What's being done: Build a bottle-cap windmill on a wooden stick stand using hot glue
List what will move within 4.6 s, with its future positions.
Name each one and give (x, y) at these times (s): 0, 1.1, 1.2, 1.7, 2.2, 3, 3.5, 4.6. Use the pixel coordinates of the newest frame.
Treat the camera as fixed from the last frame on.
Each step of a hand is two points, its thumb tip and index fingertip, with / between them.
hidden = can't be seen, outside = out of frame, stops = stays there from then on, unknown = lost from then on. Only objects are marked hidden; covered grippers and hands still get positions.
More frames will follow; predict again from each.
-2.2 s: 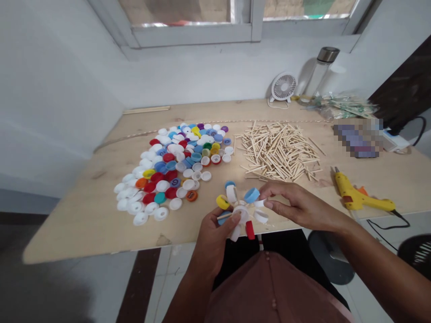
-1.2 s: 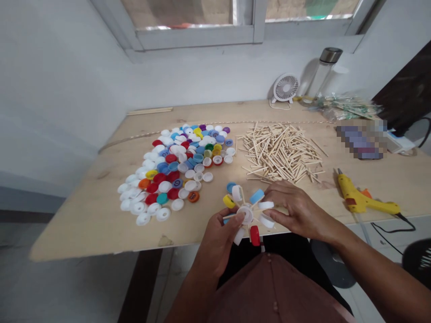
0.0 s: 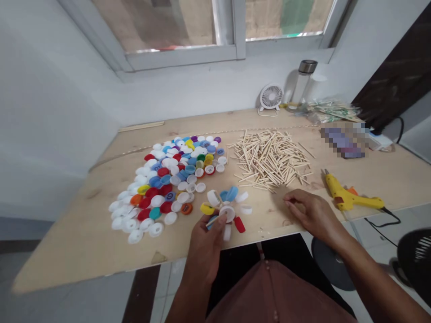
wooden axle stick: hidden (272, 192) (275, 194) hidden hidden (288, 199) (266, 210) (243, 220)
right hand: (290, 203)/(286, 203) (282, 193)/(281, 195) (285, 195)/(284, 197) (284, 195)/(281, 200) (285, 191)/(282, 186) (286, 200)/(282, 197) (267, 221)/(272, 239) (247, 225)/(247, 240)

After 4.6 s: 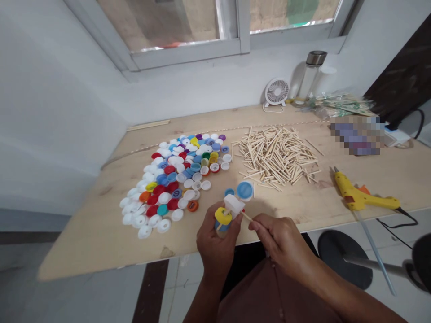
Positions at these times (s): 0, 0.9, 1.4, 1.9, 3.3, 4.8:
bottle-cap windmill rotor: (232, 210) (235, 214) (236, 215) (238, 215) (258, 223) (239, 247)
wooden axle stick: (249, 218) (250, 223) (257, 231) (256, 224) (255, 222) (237, 241)
left hand: (241, 216)/(229, 206) (241, 222)/(233, 209) (237, 221)/(234, 209) (238, 221)/(234, 206) (245, 219)/(243, 222) (176, 247)/(178, 260)
right hand: (253, 223)/(253, 238) (251, 223)/(252, 241) (251, 218)/(250, 239) (258, 229)/(252, 237) (265, 231)/(276, 250) (245, 252)/(254, 266)

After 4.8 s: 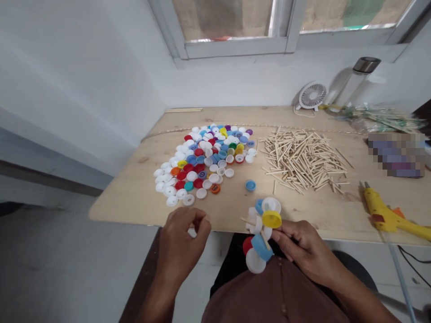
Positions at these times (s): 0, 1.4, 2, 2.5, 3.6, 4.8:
bottle-cap windmill rotor: (261, 231) (260, 224) (267, 224) (271, 222) (244, 207) (254, 206)
wooden axle stick: (260, 226) (259, 219) (266, 219) (271, 217) (248, 206) (254, 204)
blue bottle cap: (251, 186) (251, 186) (246, 171) (242, 161) stops
left hand: (205, 218)/(205, 229) (215, 179)/(211, 165) (251, 190)/(258, 179) (243, 168)/(252, 161) (231, 200)/(231, 207) (242, 206)/(245, 202)
right hand: (268, 237)/(272, 252) (267, 226)/(274, 245) (271, 228)/(279, 246) (276, 228)/(282, 244) (259, 211)/(257, 219) (262, 206)/(256, 212)

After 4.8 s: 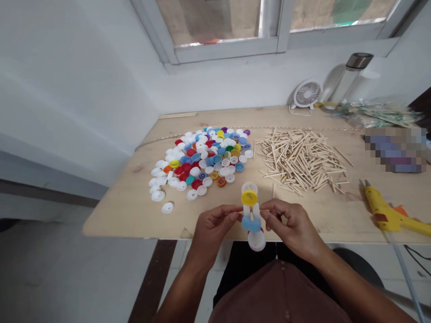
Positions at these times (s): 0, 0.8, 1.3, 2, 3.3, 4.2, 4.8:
bottle-cap windmill rotor: (252, 215) (235, 210) (211, 209) (219, 208) (210, 212) stops
wooden axle stick: (252, 214) (231, 207) (207, 205) (216, 205) (212, 211) stops
white bottle cap with hole: hidden hidden hidden hidden (181, 195) (267, 198) (288, 209)
left hand: (239, 214)/(243, 210) (211, 211)/(213, 206) (192, 210)/(192, 203) (196, 211)/(196, 203) (184, 200)/(181, 188) (264, 203)/(271, 193) (286, 206)/(285, 201)
right hand: (261, 214)/(255, 220) (243, 210)/(237, 214) (219, 209)/(215, 214) (227, 209)/(230, 218) (246, 215)/(243, 214) (299, 210)/(294, 213) (285, 216)/(281, 201)

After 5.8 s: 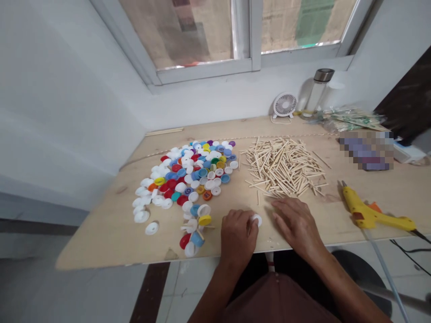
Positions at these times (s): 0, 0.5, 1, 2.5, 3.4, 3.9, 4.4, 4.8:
white bottle cap with hole: (257, 221) (256, 218) (256, 218) hidden hidden hidden hidden (227, 199)
left hand: (252, 221)/(256, 220) (253, 224)/(255, 215) (251, 222)/(255, 213) (270, 209)/(273, 199) (268, 208)/(273, 199) (264, 206)/(271, 199) (260, 203)/(266, 194) (255, 200)/(259, 191)
right hand: (275, 216)/(271, 205) (277, 195)/(272, 190) (256, 184)/(255, 181) (273, 164)/(271, 160) (265, 164)/(267, 163) (263, 176)/(260, 172) (267, 182)/(257, 179) (263, 166)/(258, 169)

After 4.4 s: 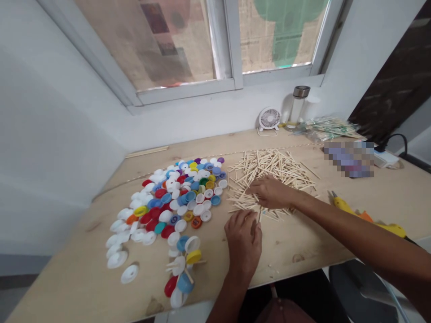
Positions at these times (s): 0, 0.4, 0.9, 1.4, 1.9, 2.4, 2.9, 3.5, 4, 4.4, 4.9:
left hand: (255, 225)/(260, 214) (249, 222)/(253, 211) (249, 221)/(252, 211) (256, 235)/(259, 228) (233, 233)/(242, 219) (248, 240)/(254, 230) (248, 241)/(254, 232) (247, 242)/(254, 233) (244, 213)/(248, 205) (245, 197)/(248, 194) (246, 231)/(252, 221)
right hand: (261, 200)/(249, 197) (254, 182)/(250, 185) (255, 177)/(251, 176) (257, 196)/(258, 196) (258, 197)/(257, 197) (253, 186)/(254, 178) unknown

